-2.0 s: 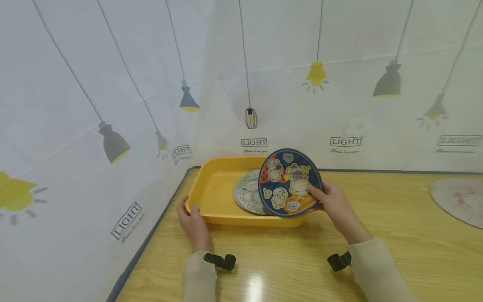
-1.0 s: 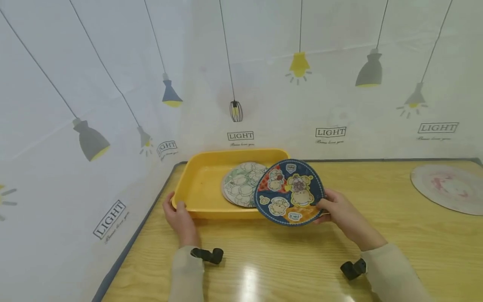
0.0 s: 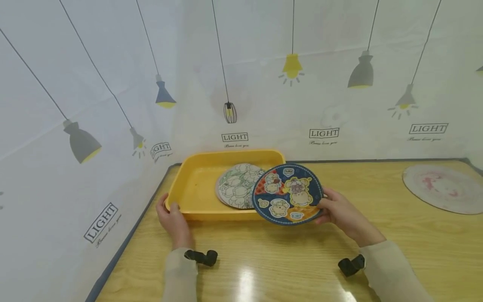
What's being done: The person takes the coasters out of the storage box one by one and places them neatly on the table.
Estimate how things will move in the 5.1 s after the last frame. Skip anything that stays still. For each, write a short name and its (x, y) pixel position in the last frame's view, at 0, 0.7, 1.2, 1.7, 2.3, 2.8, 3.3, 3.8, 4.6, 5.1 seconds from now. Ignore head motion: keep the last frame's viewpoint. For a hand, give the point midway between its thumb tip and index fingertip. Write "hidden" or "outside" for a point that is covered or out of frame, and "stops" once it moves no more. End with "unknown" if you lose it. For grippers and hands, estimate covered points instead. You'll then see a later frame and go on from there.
navy blue cartoon coaster: (288, 194) (296, 191) (304, 188) (311, 185) (323, 179) (336, 177) (348, 177) (364, 176) (373, 177) (374, 177)
right hand: (309, 193) (318, 191) (324, 191) (329, 190) (340, 187) (350, 186) (363, 188) (374, 189) (380, 185) (382, 185)

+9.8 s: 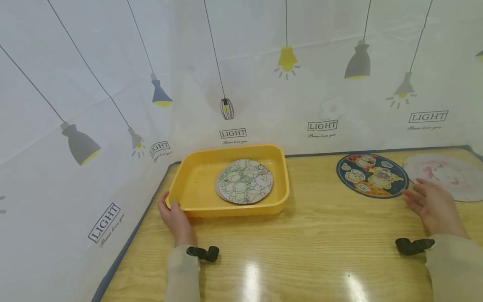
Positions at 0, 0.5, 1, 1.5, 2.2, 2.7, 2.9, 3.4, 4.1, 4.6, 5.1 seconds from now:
right hand: (408, 178) (405, 172) (392, 168) (374, 167) (334, 175) (312, 181) (304, 182) (292, 184) (279, 190) (278, 186) (268, 183)

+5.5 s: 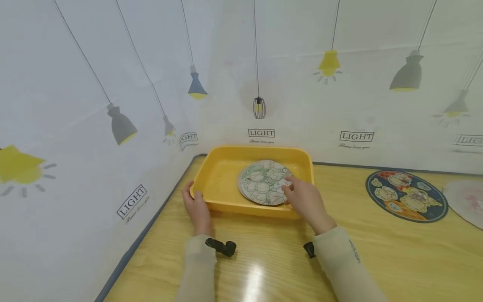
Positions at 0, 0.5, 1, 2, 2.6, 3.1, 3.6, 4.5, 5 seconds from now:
white and green floral coaster: (266, 182) (266, 182) (266, 182) (269, 183) (269, 185) (269, 186) (269, 184) (272, 181) (274, 175)
right hand: (282, 181) (279, 183) (278, 185) (279, 196) (282, 187) (286, 181) (279, 186) (291, 170) (294, 167)

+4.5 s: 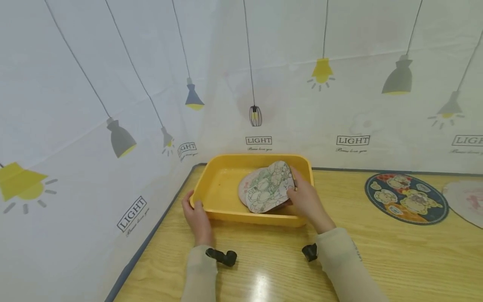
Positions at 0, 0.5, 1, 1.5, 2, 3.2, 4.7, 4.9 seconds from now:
white and green floral coaster: (270, 187) (273, 181) (276, 175) (284, 174) (300, 176) (334, 173) (341, 186) (341, 186)
right hand: (289, 176) (292, 172) (300, 170) (311, 171) (327, 174) (359, 176) (364, 185) (363, 186)

